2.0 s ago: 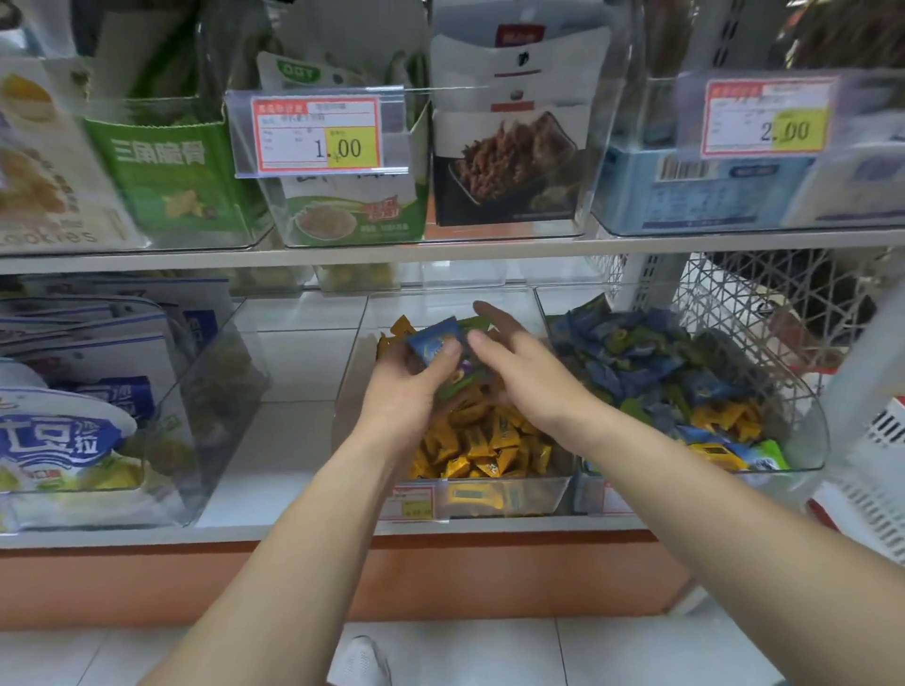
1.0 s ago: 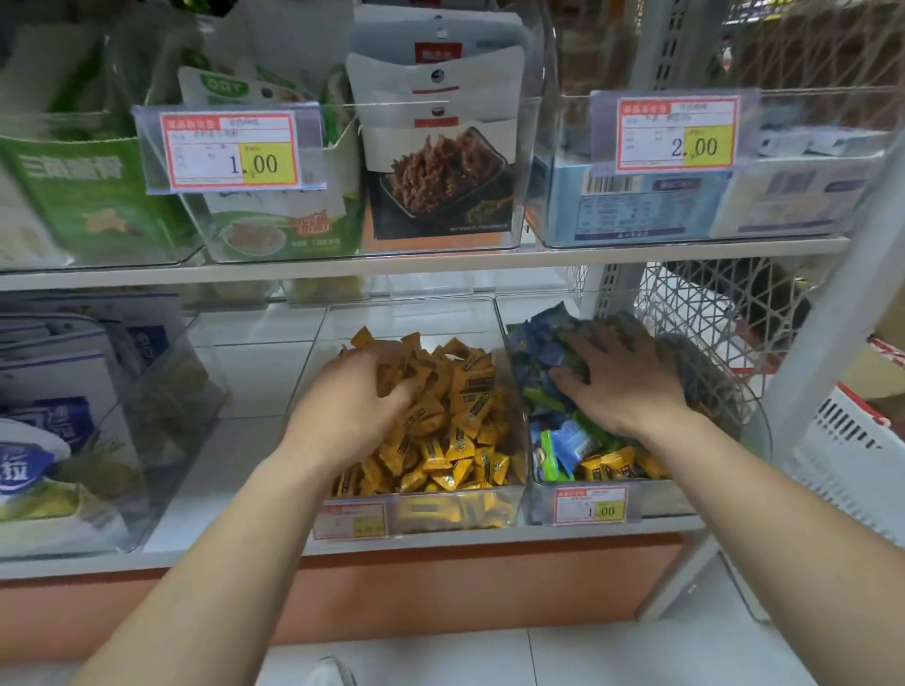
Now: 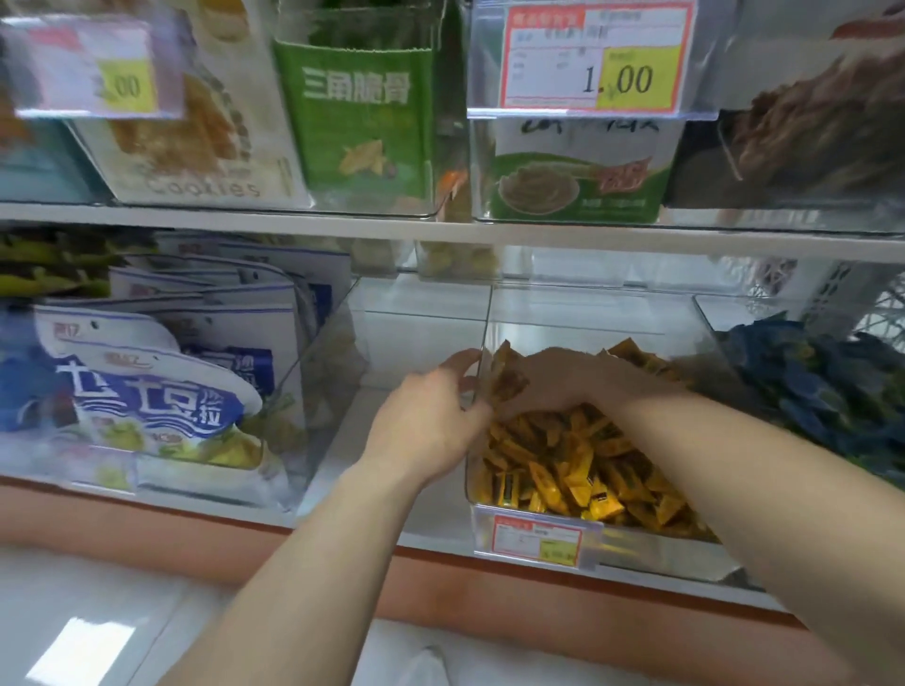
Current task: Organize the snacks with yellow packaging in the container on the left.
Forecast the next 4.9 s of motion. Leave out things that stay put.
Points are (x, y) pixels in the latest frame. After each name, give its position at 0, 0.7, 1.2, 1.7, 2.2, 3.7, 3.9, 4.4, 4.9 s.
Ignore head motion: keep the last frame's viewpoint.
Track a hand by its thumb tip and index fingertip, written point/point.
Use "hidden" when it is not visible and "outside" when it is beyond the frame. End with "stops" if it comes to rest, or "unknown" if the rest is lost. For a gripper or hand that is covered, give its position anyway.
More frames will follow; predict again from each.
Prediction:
pile of yellow snack packets: (573, 453) (592, 448) (579, 445) (577, 442) (575, 442) (559, 426) (560, 425) (597, 426) (591, 426)
left hand: (496, 390)/(487, 345) (488, 395)/(484, 345) (494, 394)/(485, 343) (491, 394)/(474, 340) (486, 393)/(478, 339) (495, 410)/(471, 344) (487, 415)/(470, 345) (564, 403)/(527, 388) (575, 384)/(539, 400)
right hand: (488, 414)/(503, 387) (581, 415)/(608, 397) (521, 420)/(539, 372) (530, 342)/(529, 336) (513, 427)/(528, 416) (563, 494)/(549, 486) (552, 466)/(549, 464) (588, 354)/(599, 327) (533, 352)/(552, 374)

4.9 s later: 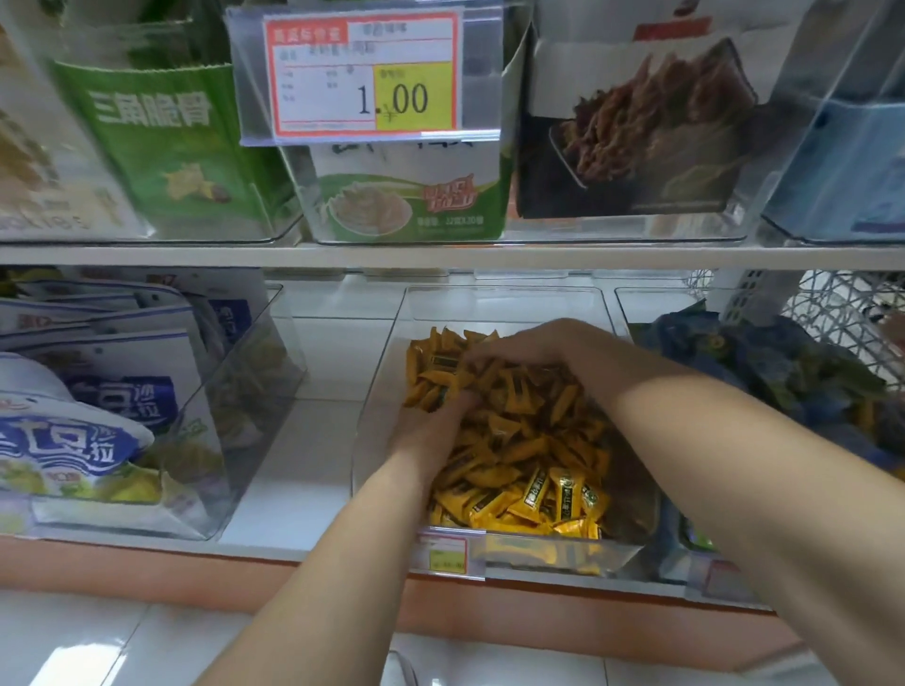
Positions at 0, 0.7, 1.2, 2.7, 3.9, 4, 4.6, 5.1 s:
small bunch of blue and green snack packets: hidden (481, 394) (481, 414) (794, 360) hidden hidden hidden hidden
pile of yellow snack packets: (509, 431) (510, 448) (518, 451) (518, 451) (496, 438) (493, 436) (483, 440) (485, 425)
left hand: (489, 391)/(466, 405) (474, 390)/(476, 372) (501, 427)/(499, 386) (587, 403)/(592, 386) (604, 453)/(595, 394) (587, 478)/(582, 394) (506, 396)/(482, 354) (587, 507)/(542, 415)
right hand: (458, 356)/(486, 374) (484, 354)/(493, 371) (522, 391)/(502, 369) (768, 369)/(779, 318) (618, 446)/(634, 367) (617, 447)/(633, 368) (620, 448)/(631, 371) (625, 449)/(633, 372)

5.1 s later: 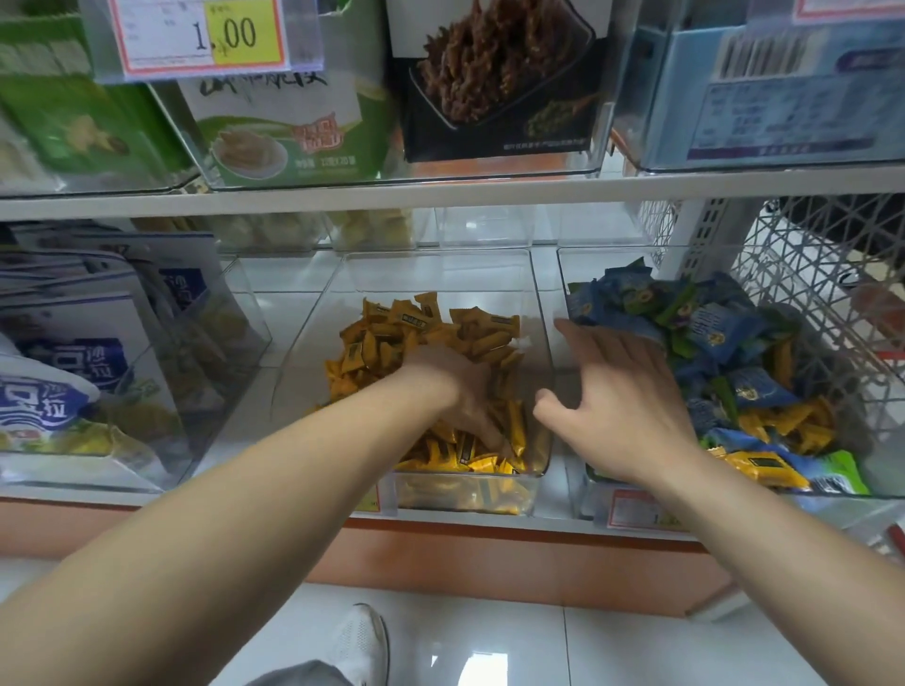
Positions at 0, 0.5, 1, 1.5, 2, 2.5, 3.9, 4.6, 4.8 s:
left hand: (518, 454)/(489, 374) (507, 455)/(515, 400) (470, 347)/(467, 348) (395, 337)/(398, 307) (407, 353)/(385, 373) (408, 323)/(440, 360) (397, 348)/(366, 366) (377, 298)/(423, 319) (376, 299)/(425, 318)
right hand: (541, 392)/(559, 324) (547, 395)/(556, 326) (547, 395)/(556, 327) (537, 391)/(552, 307) (425, 349)/(470, 350) (425, 309)/(442, 351) (393, 305)/(429, 330) (389, 301)/(402, 333) (393, 302)/(406, 332)

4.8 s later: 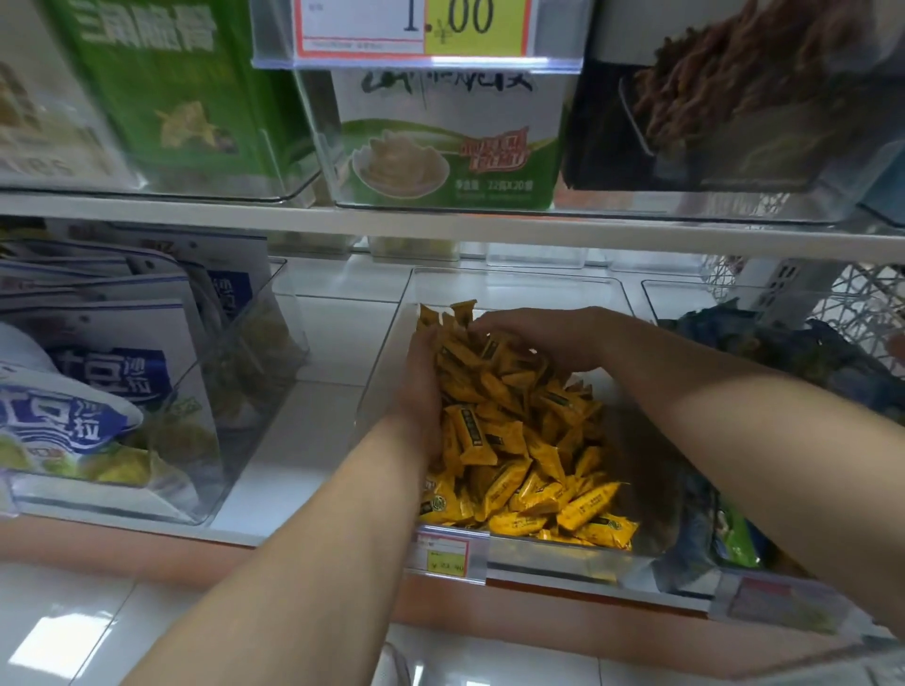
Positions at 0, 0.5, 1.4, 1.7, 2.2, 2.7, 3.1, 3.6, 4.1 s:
pile of yellow snack packets: (512, 431) (514, 413) (509, 424) (514, 427) (513, 429) (518, 411) (511, 417) (510, 418) (510, 406)
left hand: (444, 323)/(495, 346) (443, 310)/(493, 335) (504, 422)/(479, 428) (517, 403)/(508, 415) (496, 379)/(519, 410) (459, 339)/(508, 359) (484, 398)/(463, 369) (486, 372)/(508, 397) (443, 336)/(508, 362)
right hand: (463, 327)/(467, 358) (478, 301)/(485, 341) (493, 417)/(525, 396) (514, 410)/(567, 396) (549, 365)/(527, 390) (565, 327)/(538, 356) (527, 416)/(560, 401) (528, 370)/(518, 411) (553, 332)/(518, 362)

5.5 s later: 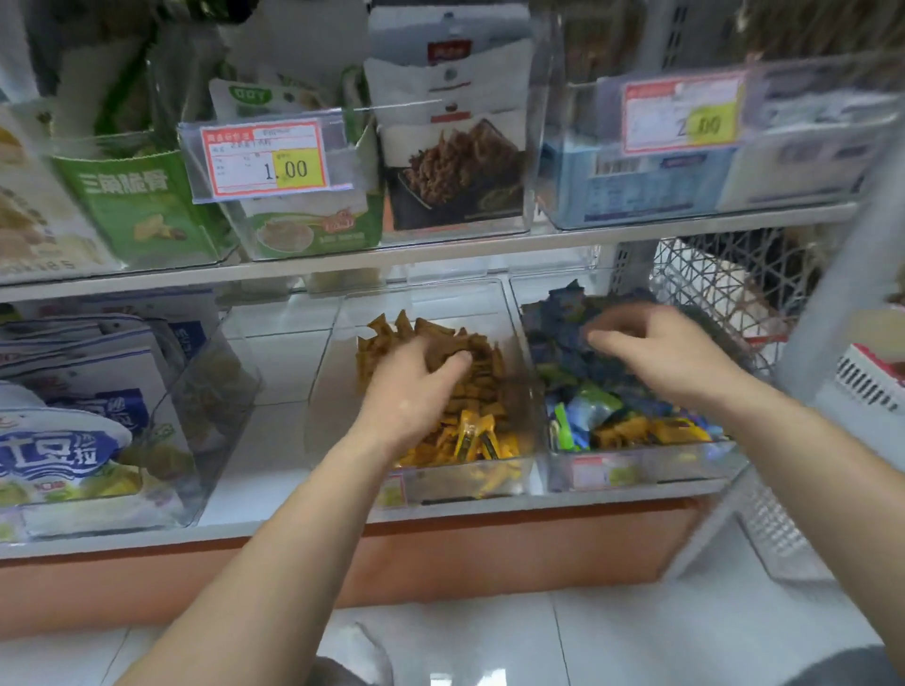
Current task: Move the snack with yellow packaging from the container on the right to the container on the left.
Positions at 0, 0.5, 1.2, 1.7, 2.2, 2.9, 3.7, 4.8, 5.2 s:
handful of yellow snack packets: (653, 431) (643, 429) (661, 423) (654, 405) (629, 366) (600, 352) hidden hidden hidden
small bunch of yellow snack packets: hidden hidden (678, 459) (678, 459) (678, 459) (678, 459) (678, 459) (662, 455) (656, 458)
left hand: (466, 351)/(460, 338) (650, 428)/(627, 412) (650, 446)/(625, 420) (631, 406)/(623, 394) (609, 357)/(606, 358) (613, 345)/(585, 326) (533, 365)/(520, 341) (660, 478)/(637, 427) (661, 493)/(639, 430)
right hand: (581, 333)/(579, 341) (643, 426)/(663, 405) (674, 388)/(694, 393) (680, 384)/(676, 358) (633, 356)/(620, 327) (587, 381)/(598, 346) (675, 430)/(686, 440) (676, 481)/(644, 435) (670, 477)/(665, 467)

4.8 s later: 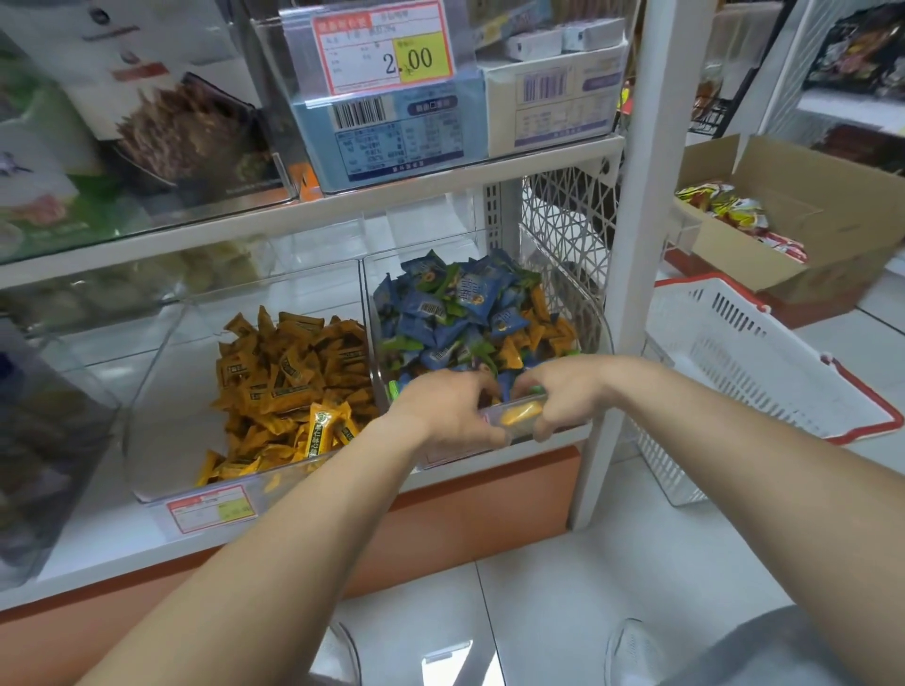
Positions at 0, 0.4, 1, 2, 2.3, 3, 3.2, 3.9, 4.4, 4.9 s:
small bunch of yellow snack packets: (519, 413) (514, 417) (505, 413) (512, 386) (508, 384) (417, 306) (317, 307) hidden hidden hidden
left hand: (512, 436)/(498, 389) (515, 451)/(503, 391) (513, 436)/(504, 405) (477, 409)/(482, 396) (475, 383)/(481, 384) (368, 298)/(386, 282) (274, 310)/(294, 290) (442, 353)/(449, 341) (472, 383)/(444, 340) (494, 382)/(441, 328)
right hand: (530, 436)/(507, 396) (524, 434)/(524, 424) (513, 404)/(541, 410) (510, 380)/(507, 375) (508, 376)/(504, 369) (430, 296)/(430, 284) (330, 304)/(319, 310) (499, 314)/(488, 314) (487, 379)/(515, 329) (493, 374)/(507, 344)

